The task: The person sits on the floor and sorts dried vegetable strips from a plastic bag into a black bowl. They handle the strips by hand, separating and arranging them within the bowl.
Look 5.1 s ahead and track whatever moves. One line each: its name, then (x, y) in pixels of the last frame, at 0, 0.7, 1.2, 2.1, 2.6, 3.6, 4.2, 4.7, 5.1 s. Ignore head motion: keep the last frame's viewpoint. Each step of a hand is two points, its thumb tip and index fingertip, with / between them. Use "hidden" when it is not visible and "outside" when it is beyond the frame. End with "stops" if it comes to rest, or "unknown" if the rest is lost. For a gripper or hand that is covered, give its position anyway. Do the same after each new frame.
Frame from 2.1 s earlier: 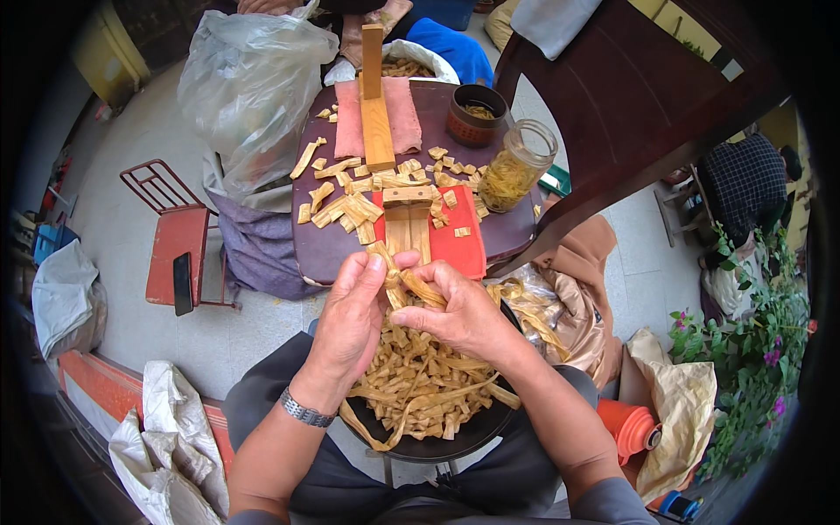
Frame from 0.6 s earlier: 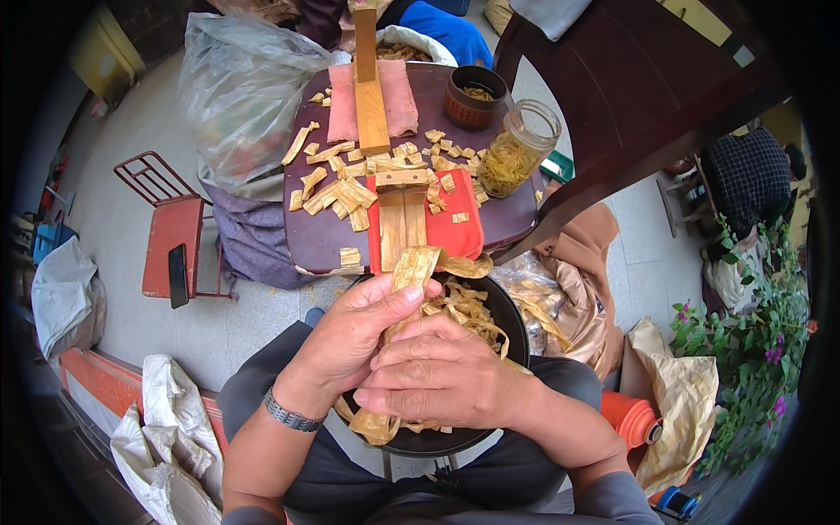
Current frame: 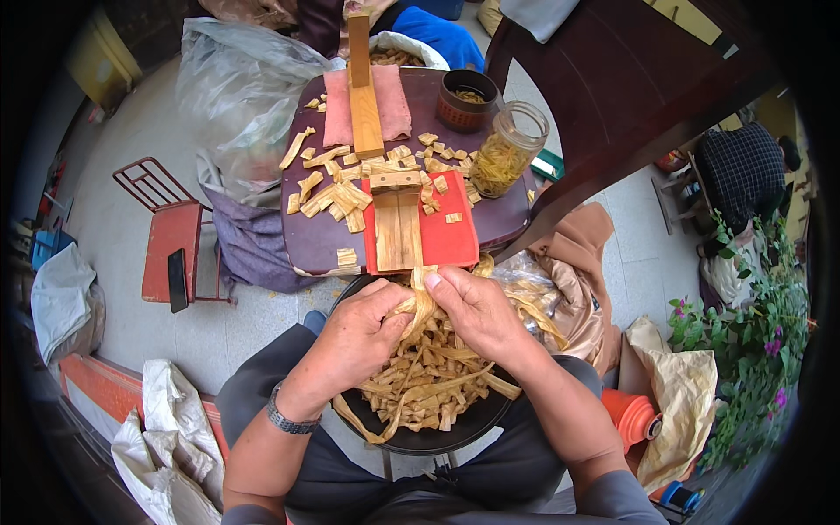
long flat tan dried strip: (419, 302) (412, 297) (419, 298) (396, 295) (402, 292) (458, 300) (451, 321) (409, 276) (408, 215)
left hand: (411, 318)/(418, 307) (404, 309)/(412, 300) (415, 312)/(408, 301) (350, 294)/(358, 297) (393, 308)/(375, 277) (434, 335)/(430, 292) (427, 346)/(419, 341) (394, 289)/(393, 274) (383, 215)/(384, 209)
right hand: (429, 281)/(436, 298) (406, 307)/(416, 303) (427, 278)/(426, 298) (429, 303)/(429, 298) (431, 304)/(432, 293) (453, 317)/(457, 309) (453, 328)/(456, 319) (440, 287)/(431, 262) (441, 228)/(431, 207)

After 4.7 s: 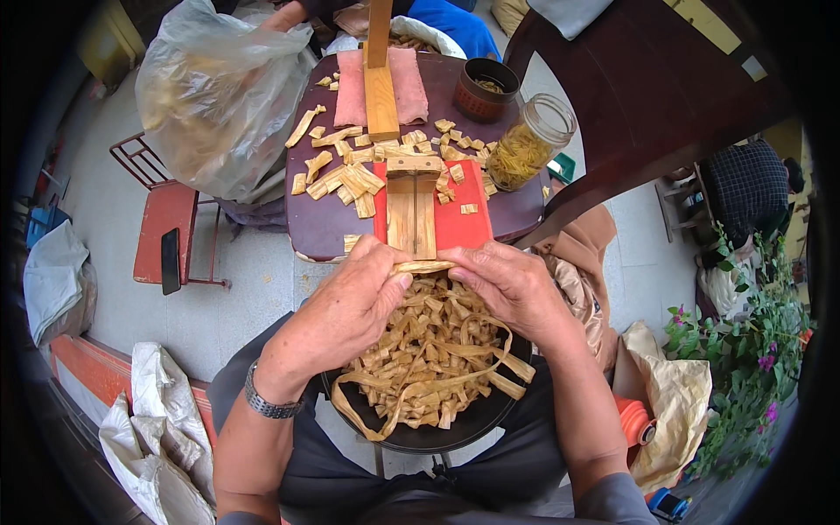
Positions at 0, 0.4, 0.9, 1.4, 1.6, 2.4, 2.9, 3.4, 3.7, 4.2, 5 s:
long flat tan dried strip: (423, 266) (423, 202) (434, 233) (447, 281) (440, 272) (434, 302) (437, 296) (427, 282) (421, 293) (413, 283) (411, 350)
left hand: (406, 280)/(405, 264) (398, 201)/(398, 195) (389, 233)/(381, 232) (419, 260)/(452, 287) (437, 288)/(453, 289) (417, 306)/(423, 292) (430, 306)/(433, 301) (417, 298)/(408, 279) (415, 291)/(409, 291) (379, 271)/(374, 274) (398, 352)/(383, 347)
right hand: (453, 280)/(447, 253) (456, 219)/(448, 195) (456, 244)/(450, 229) (402, 385)/(373, 362) (400, 388)/(375, 369) (444, 290)/(446, 310) (436, 300)/(446, 301) (445, 272)/(436, 291) (432, 284)/(424, 293) (444, 292)/(445, 295) (430, 365)/(440, 353)

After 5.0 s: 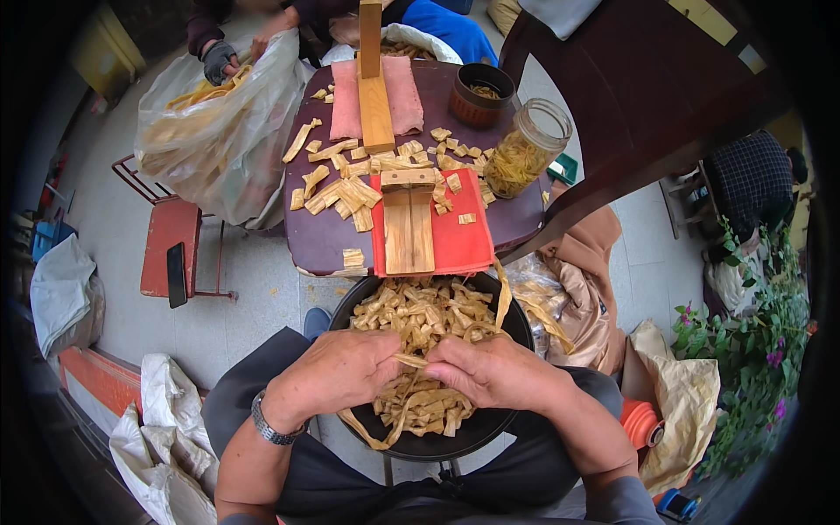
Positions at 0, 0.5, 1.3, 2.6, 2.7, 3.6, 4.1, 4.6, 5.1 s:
long flat tan dried strip: (412, 361) (410, 237) (411, 322) (417, 291) (426, 289) (415, 299) (405, 295) (417, 309) (406, 316)
left hand: (399, 363)/(384, 358) (383, 244)/(389, 234) (391, 260)/(419, 306) (409, 302)/(419, 287) (410, 300)/(416, 286) (431, 312)/(427, 266) (364, 278)/(358, 287) (421, 350)/(416, 333) (399, 322)/(386, 321)
right hand: (430, 376)/(440, 364) (444, 251)/(436, 231) (424, 319)/(418, 301) (426, 296)/(430, 304) (423, 301)/(432, 303) (432, 289)/(406, 308) (431, 307)/(434, 316) (411, 338)/(420, 328) (434, 333)/(434, 317)

